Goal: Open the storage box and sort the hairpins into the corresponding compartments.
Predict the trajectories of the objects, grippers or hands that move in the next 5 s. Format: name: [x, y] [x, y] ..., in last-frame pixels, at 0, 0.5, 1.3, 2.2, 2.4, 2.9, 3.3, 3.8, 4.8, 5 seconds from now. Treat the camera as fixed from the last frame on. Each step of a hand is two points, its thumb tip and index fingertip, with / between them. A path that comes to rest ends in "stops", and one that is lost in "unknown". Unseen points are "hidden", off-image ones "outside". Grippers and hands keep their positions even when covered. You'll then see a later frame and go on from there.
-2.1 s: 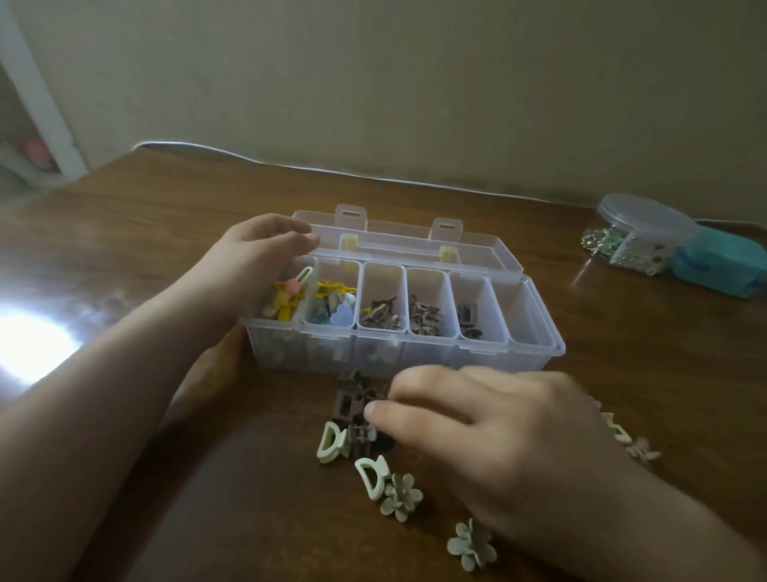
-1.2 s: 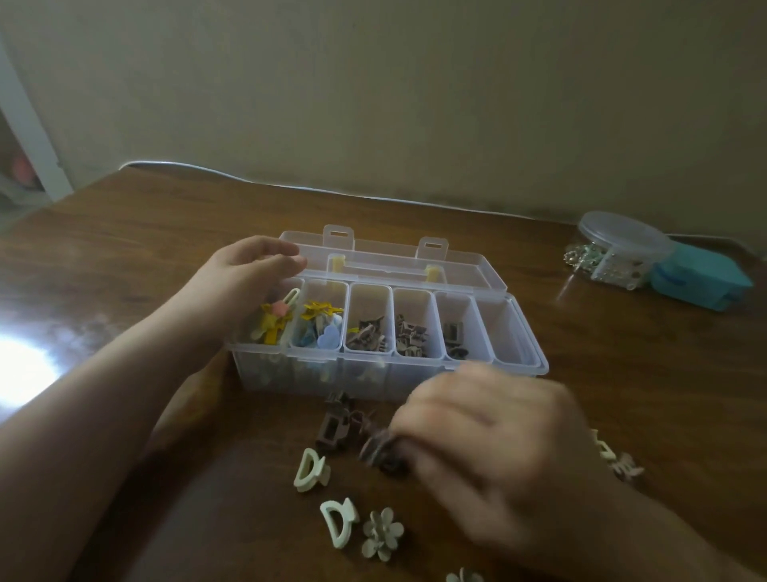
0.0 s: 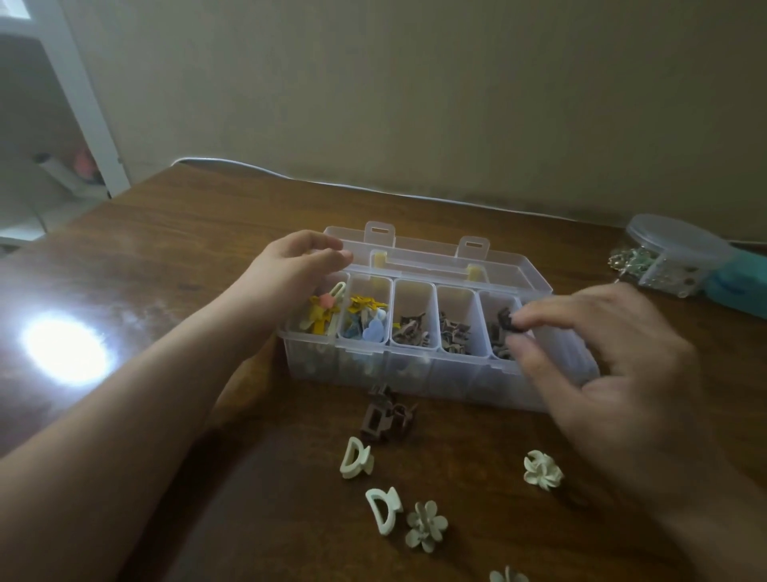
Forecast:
beige square hair clip: hidden hidden [625, 436] [602, 297] [496, 333] stops
cream square hair clip: [662, 458] [662, 458] [662, 458] [662, 458] [662, 458] [629, 446] [581, 350] hidden hidden hidden
pinkish-beige claw clip: [693, 490] [693, 490] [693, 490] [693, 490] [693, 490] [693, 490] [693, 490] [693, 490] [693, 490] [632, 313]

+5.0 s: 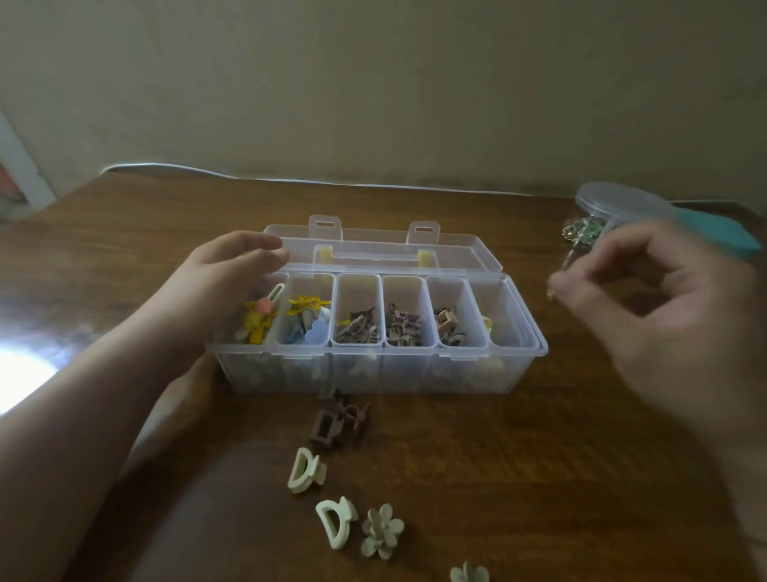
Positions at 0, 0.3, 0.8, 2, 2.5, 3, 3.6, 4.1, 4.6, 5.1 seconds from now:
small olive-brown claw clip: [333, 401] [333, 401] [333, 401] [333, 401] [333, 401] [333, 401] [333, 401] [333, 401] [333, 401] [451, 309]

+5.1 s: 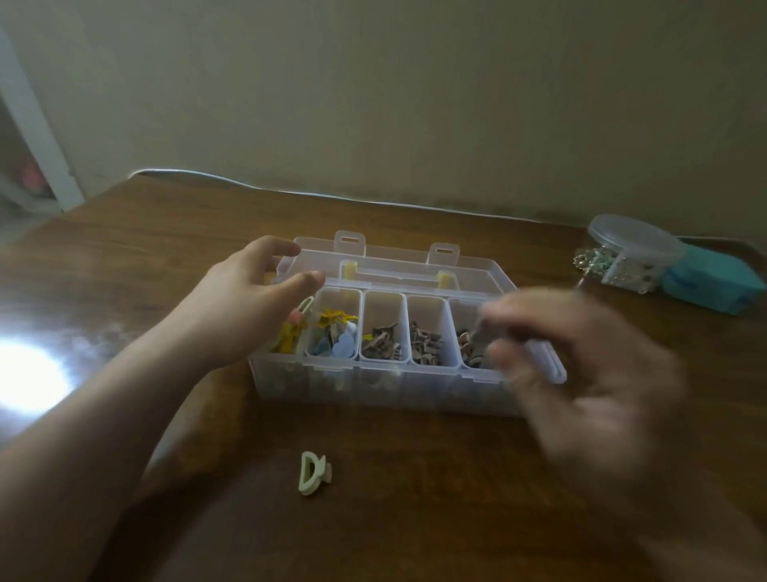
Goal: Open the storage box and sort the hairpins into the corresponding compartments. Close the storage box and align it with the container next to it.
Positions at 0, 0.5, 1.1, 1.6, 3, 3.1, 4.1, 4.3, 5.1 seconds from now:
clear storage box with yellow handle: [404, 350] [404, 350] [404, 350] [405, 343] [419, 342] [419, 342] [435, 272] [433, 220] [448, 192]
cream D-shaped hair clip: [314, 473] [314, 473] [522, 309] [504, 331] hidden hidden hidden hidden hidden
left hand: [320, 263]/[304, 236] [320, 262]/[304, 237] [318, 258]/[302, 228] [290, 223]/[291, 220] [328, 403]/[356, 290] [326, 399]/[356, 292] [388, 299]/[355, 259] [376, 228]/[375, 200] [394, 196]/[369, 166]
right hand: [491, 351]/[484, 313] [341, 544]/[297, 447] [523, 313]/[521, 294] [572, 284]/[519, 262] [493, 402]/[501, 322] [493, 401]/[502, 322] [487, 294]/[501, 243] [491, 239]/[493, 210] [613, 247]/[652, 225]

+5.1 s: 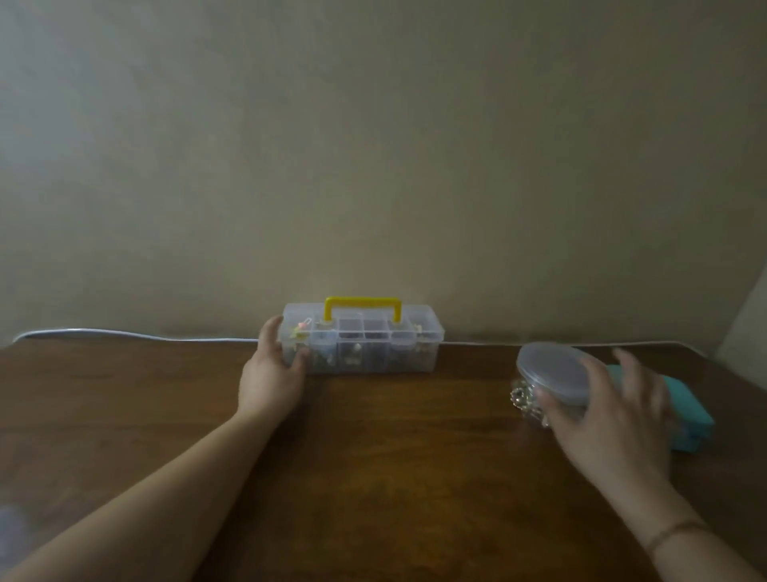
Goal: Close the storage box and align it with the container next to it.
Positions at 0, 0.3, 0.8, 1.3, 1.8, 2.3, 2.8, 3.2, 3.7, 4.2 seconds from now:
round clear lidded container: [558, 385] [558, 385] [558, 385] [558, 387] [410, 296] [311, 299] stops
teal box: [677, 410] [677, 410] [677, 410] [677, 410] [677, 410] [677, 410] [648, 405] [598, 378] [443, 305] [406, 306]
left hand: [306, 346]/[279, 315] [336, 354]/[307, 292] [372, 324]/[343, 288] [322, 358]/[281, 327] [314, 358]/[274, 316] [319, 371]/[280, 303] [311, 366]/[269, 306] [310, 365]/[276, 308] [315, 362]/[274, 302] [321, 334]/[277, 303]
right hand: [541, 393]/[577, 361] [534, 415]/[579, 379] [533, 413]/[574, 373] [522, 417]/[570, 375] [392, 320]/[430, 284] [296, 321]/[337, 273] [620, 424]/[669, 410] [567, 400]/[607, 357] [430, 329]/[429, 291] [396, 321]/[433, 288]

